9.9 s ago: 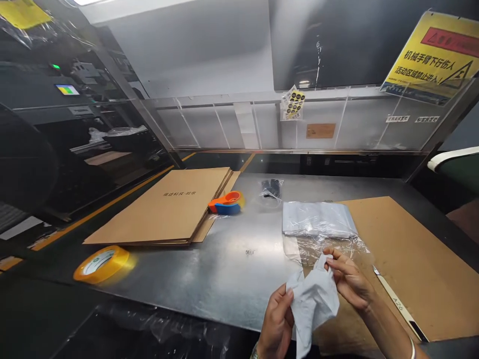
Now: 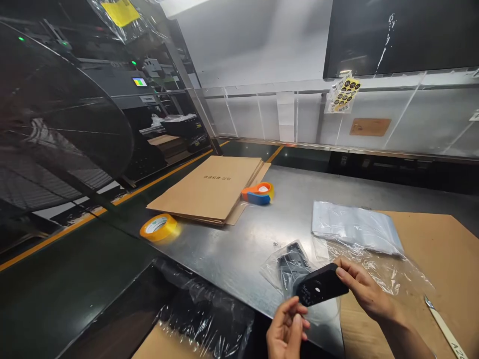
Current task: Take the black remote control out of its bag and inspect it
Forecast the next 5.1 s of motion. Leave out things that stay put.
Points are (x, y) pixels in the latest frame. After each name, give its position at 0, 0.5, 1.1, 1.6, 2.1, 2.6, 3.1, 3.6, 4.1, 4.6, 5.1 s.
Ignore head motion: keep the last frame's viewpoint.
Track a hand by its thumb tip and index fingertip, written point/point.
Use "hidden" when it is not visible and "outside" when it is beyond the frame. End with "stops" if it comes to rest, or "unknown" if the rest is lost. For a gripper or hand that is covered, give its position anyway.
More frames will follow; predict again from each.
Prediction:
black remote control with white writing: (320, 285) (314, 292) (311, 291) (310, 295) stops
left hand: (300, 318)/(297, 301) (310, 314)/(299, 288) (316, 321)/(299, 288) (319, 323)/(295, 296) (319, 329)/(296, 296) (315, 324)/(293, 295) (317, 325)/(295, 294) (314, 325)/(295, 295) (314, 330)/(297, 299) stops
right hand: (336, 269)/(335, 282) (315, 255)/(318, 266) (318, 250)/(312, 266) (316, 261)/(308, 260) (313, 261)/(302, 257) (314, 272)/(304, 261) (315, 274)/(306, 262) (317, 273)/(308, 263) (322, 279)/(314, 262) stops

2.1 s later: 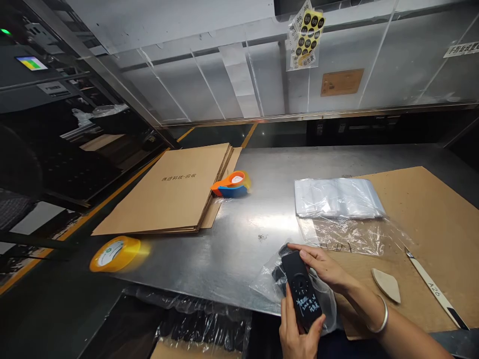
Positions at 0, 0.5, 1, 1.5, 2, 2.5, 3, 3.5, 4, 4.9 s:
right hand: (299, 252)/(288, 248) (302, 263)/(292, 250) (304, 265)/(294, 251) (305, 263)/(296, 251) (310, 270)/(301, 251) (312, 272)/(303, 253) (313, 270)/(302, 255) stops

